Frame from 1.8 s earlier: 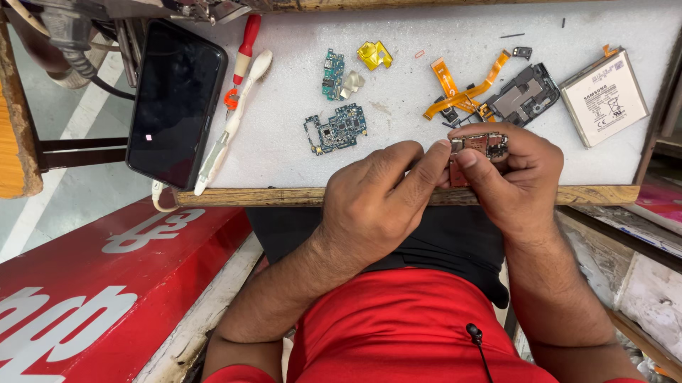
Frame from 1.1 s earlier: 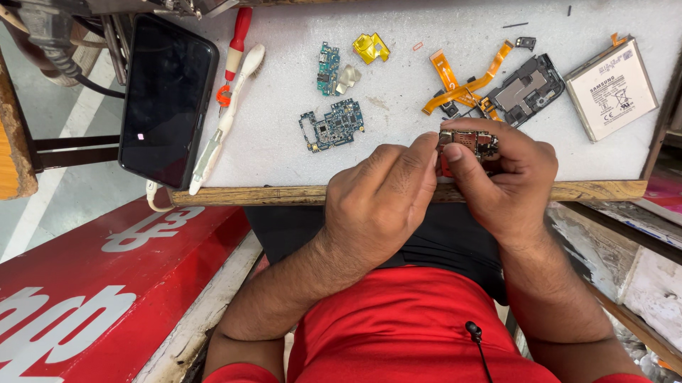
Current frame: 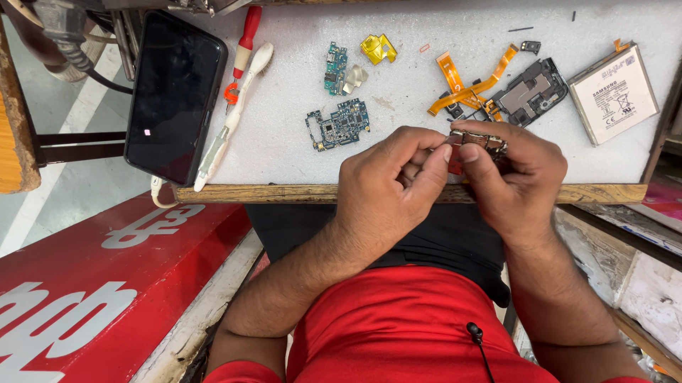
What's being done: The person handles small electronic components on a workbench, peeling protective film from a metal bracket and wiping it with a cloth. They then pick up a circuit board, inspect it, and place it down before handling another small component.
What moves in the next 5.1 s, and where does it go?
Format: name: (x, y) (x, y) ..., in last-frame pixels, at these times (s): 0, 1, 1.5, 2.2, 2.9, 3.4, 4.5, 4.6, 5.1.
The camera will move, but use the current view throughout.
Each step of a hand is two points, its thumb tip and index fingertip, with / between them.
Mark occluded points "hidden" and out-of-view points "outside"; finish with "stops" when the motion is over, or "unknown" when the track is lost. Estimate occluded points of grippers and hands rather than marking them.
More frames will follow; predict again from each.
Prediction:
phone motherboard with copper shields: (475, 146) (485, 156) (478, 154) (475, 149) (487, 156) (467, 165) (456, 170) (453, 171) (456, 184)
thin metal cutter blade: hidden hidden (427, 156) hidden hidden hidden hidden hidden (400, 173)
left hand: (445, 154)/(438, 143) (454, 160)/(451, 156) (427, 161)/(426, 151) (445, 161)/(440, 148) (456, 157)/(457, 158) (430, 178)/(434, 160) (433, 177)/(431, 159) (431, 171)/(431, 156) (432, 178)/(436, 172)
right hand: (465, 144)/(466, 125) (483, 155)/(469, 145) (480, 154)/(461, 140) (468, 148)/(464, 134) (479, 156)/(467, 144) (459, 171)/(447, 157) (448, 173)/(445, 159) (448, 175)/(451, 163) (456, 186)/(455, 178)

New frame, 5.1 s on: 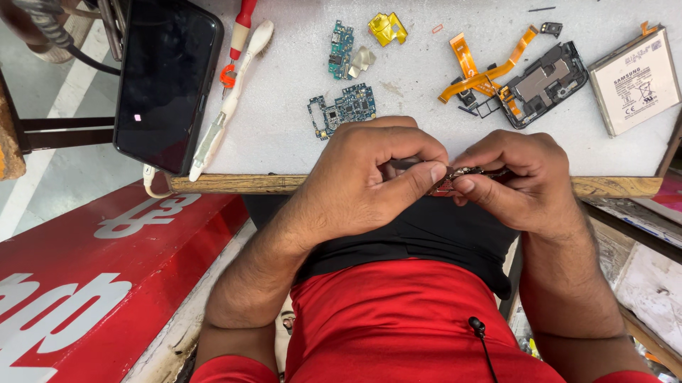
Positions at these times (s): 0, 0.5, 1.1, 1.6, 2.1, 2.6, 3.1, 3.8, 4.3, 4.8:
phone motherboard with copper shields: (462, 176) (469, 181) (472, 185) (474, 186) (475, 187) (487, 181) (502, 175) (497, 173) (493, 174) (485, 184)
left hand: (440, 169)/(444, 164) (450, 175)/(451, 174) (452, 180)/(453, 180) (454, 183)/(453, 181) (460, 183)/(458, 184) (458, 210)/(449, 193) (469, 193)/(470, 184) (464, 186)/(463, 170) (459, 189)/(461, 165) (454, 193)/(475, 168)
right hand: (462, 178)/(461, 170) (468, 185)/(469, 175) (469, 193)/(471, 184) (470, 191)/(473, 184) (471, 195)/(476, 188) (492, 193)/(488, 171) (490, 187)/(492, 168) (481, 184)/(487, 163) (469, 181)/(480, 166) (469, 192)/(472, 178)

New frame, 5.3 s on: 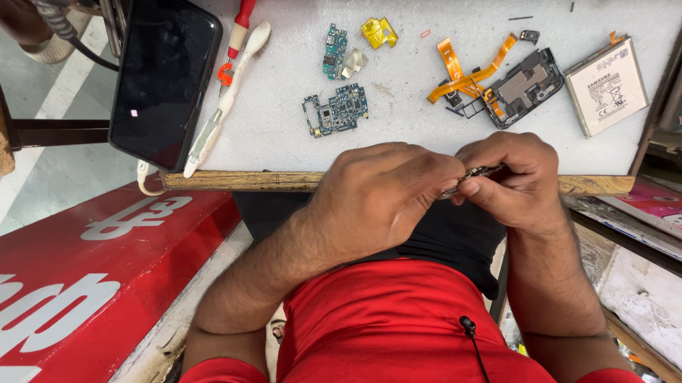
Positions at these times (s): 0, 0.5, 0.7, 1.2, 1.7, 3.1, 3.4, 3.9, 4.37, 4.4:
phone motherboard with copper shields: (474, 174) (472, 167) (476, 169) (478, 163) (480, 162) (488, 176) (490, 180) (490, 170) stops
left hand: (447, 189)/(455, 170) (424, 179)/(431, 161) (437, 177)/(445, 159) (430, 173)/(441, 154) (424, 168)/(432, 151) (445, 187)/(450, 174) (446, 195)/(454, 184) (428, 181)/(434, 165) (433, 181)/(441, 161) (434, 181)/(441, 161)
right hand: (462, 183)/(464, 173) (466, 175)/(474, 154) (473, 175)/(478, 153) (461, 171)/(474, 156) (459, 162)/(468, 153) (465, 180)/(471, 167) (466, 186)/(471, 171) (466, 173)/(470, 163) stops

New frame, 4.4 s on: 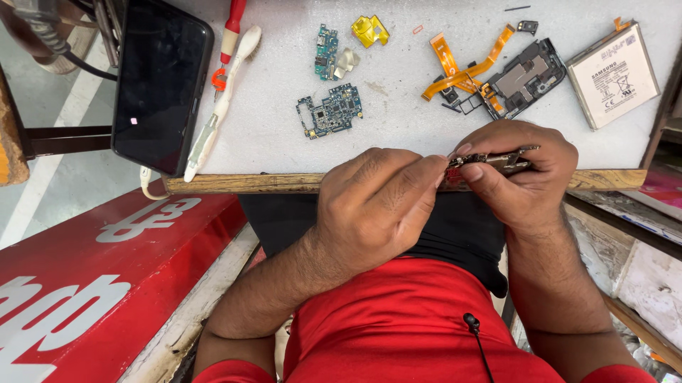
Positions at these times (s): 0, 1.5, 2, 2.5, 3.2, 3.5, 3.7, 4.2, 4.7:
phone motherboard with copper shields: (490, 164) (493, 161) (504, 158) (497, 160) (493, 167) (496, 173) (493, 169) (478, 142) (475, 134)
thin metal cutter blade: hidden (451, 158) hidden hidden hidden hidden hidden (405, 116) hidden
left hand: (433, 179)/(438, 159) (437, 171)/(440, 146) (450, 175)/(458, 152) (443, 176)/(443, 158) (442, 177)/(443, 165) (446, 189)/(458, 175) (446, 186)/(449, 169) (402, 126)/(396, 101) (429, 136)/(443, 116)
right hand: (465, 166)/(471, 154) (472, 161)/(477, 149) (476, 160)/(480, 152) (478, 163)/(480, 154) (472, 169)/(475, 160) (477, 180)/(478, 166) (477, 173)/(474, 164) (488, 140)/(466, 128) (486, 121)/(459, 105)

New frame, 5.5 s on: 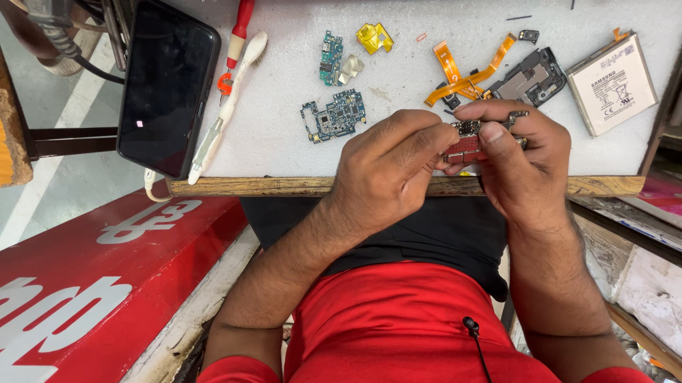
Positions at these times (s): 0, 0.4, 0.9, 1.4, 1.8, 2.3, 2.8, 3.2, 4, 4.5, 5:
phone motherboard with copper shields: (480, 139) (479, 141) (481, 137) (504, 130) (496, 129) (494, 132) (493, 134) (489, 135) (471, 137) (464, 139) (477, 136)
small yellow film scrap: hidden (452, 127) (454, 124) (428, 130) (425, 141) (429, 143) (430, 143) hidden hidden (342, 54) (342, 54)
left hand: (437, 143)/(451, 128) (452, 139)/(458, 135) (452, 133)/(460, 139) (432, 140)/(432, 144) (425, 150)/(424, 151) (427, 153)/(429, 147) (426, 158)/(434, 149) (362, 129)/(363, 114) (327, 78)/(348, 37) (412, 135)/(409, 112) (431, 136)/(443, 131)
right hand: (491, 129)/(464, 115) (474, 146)/(472, 122) (480, 139)/(474, 115) (535, 127)/(509, 112) (520, 115)/(499, 91) (518, 119)/(492, 101) (515, 124)/(492, 105) (509, 126)/(486, 108) (488, 132)/(469, 88) (472, 145)/(462, 87) (492, 149)/(462, 104)

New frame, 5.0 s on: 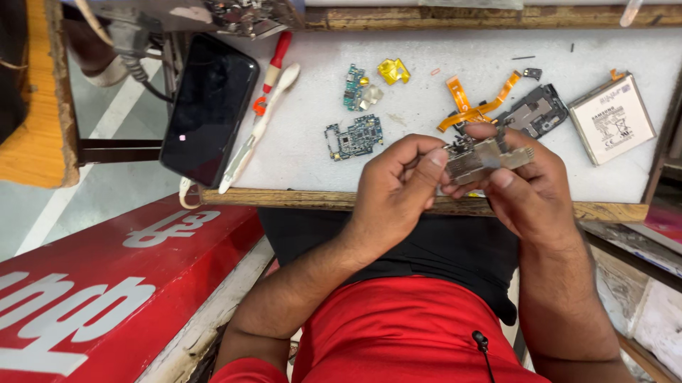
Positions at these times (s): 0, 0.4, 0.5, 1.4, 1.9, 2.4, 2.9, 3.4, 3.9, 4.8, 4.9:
phone motherboard with copper shields: (485, 160) (487, 144) (486, 141) (493, 137) (503, 134) (506, 136) (504, 136) (508, 135) (507, 125) (513, 128) (515, 125)
white toothbrush: (259, 128) (259, 128) (263, 107) (465, 152) (475, 145) (484, 142) (478, 147) (476, 152) (223, 97) (308, 119) (318, 110)
left hand: (442, 158)/(453, 154) (308, 132)/(285, 103) (273, 153)/(250, 123) (407, 189)/(462, 152) (413, 188)/(468, 150) (421, 185)/(480, 150) (423, 187)/(482, 152) (412, 193)/(466, 155) (257, 128)/(212, 92) (308, 139)/(292, 107) (315, 132)/(303, 101)
right hand: (499, 172)/(472, 130) (509, 142)/(473, 123) (501, 143)/(471, 123) (499, 141)/(474, 117) (500, 137)/(481, 125) (504, 141)/(484, 130) (510, 138)/(490, 125) (521, 126)/(499, 118) (512, 126)/(492, 116) (516, 131)/(498, 120) (518, 133)/(500, 119)

